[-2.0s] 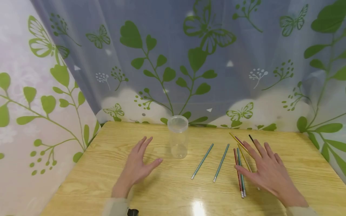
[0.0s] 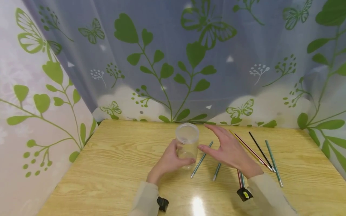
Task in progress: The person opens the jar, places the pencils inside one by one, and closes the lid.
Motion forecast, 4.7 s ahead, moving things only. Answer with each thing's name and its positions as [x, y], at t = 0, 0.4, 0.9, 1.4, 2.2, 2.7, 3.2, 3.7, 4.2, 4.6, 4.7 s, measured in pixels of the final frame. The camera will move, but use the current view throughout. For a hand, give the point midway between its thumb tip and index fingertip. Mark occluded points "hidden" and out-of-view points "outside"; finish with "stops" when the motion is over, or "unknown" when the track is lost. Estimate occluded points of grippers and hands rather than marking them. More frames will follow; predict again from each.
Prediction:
right hand: [201, 133] [190, 133] [186, 134] [185, 133] [184, 134] [184, 132] [184, 134] [188, 133] stops

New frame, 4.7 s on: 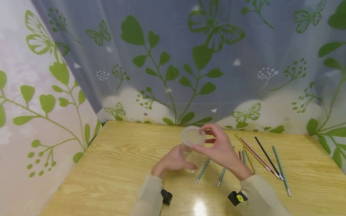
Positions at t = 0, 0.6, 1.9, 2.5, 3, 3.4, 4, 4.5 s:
left hand: [195, 154] [195, 150] [192, 146] stops

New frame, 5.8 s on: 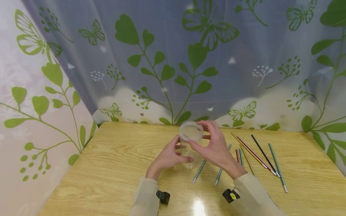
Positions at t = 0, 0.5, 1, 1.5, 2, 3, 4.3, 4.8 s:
round translucent jar lid: [191, 131] [191, 131] [191, 131] [191, 130] [191, 128] [195, 129] [210, 142] [213, 154]
right hand: [192, 132] [191, 134] [191, 133] [190, 133] [190, 132] [196, 135] [209, 148] [213, 159]

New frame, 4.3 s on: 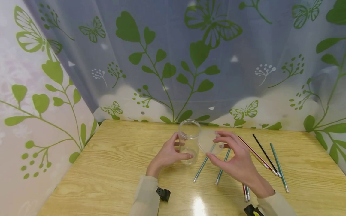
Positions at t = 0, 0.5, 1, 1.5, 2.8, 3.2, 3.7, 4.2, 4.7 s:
round translucent jar lid: [211, 142] [214, 153] [214, 166] [210, 176] [205, 192] stops
right hand: [210, 147] [214, 159] [215, 170] [212, 180] [206, 193] [204, 190] [216, 174] [237, 159] [255, 153]

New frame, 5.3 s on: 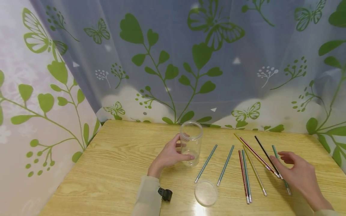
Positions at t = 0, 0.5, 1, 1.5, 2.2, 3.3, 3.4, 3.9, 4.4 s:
right hand: [269, 153] [273, 153] [270, 154] [271, 154] [275, 151] [270, 143] [268, 142] [262, 135] [263, 123]

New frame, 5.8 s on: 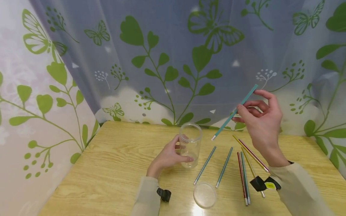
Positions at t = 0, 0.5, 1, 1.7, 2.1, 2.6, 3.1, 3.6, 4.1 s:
teal pencil: [235, 112] [226, 107] [216, 109] [202, 124] [197, 133] [194, 139] [193, 144] [189, 143] [190, 146]
right hand: [241, 100] [236, 94] [224, 95] [206, 108] [195, 118] [190, 124] [188, 129] stops

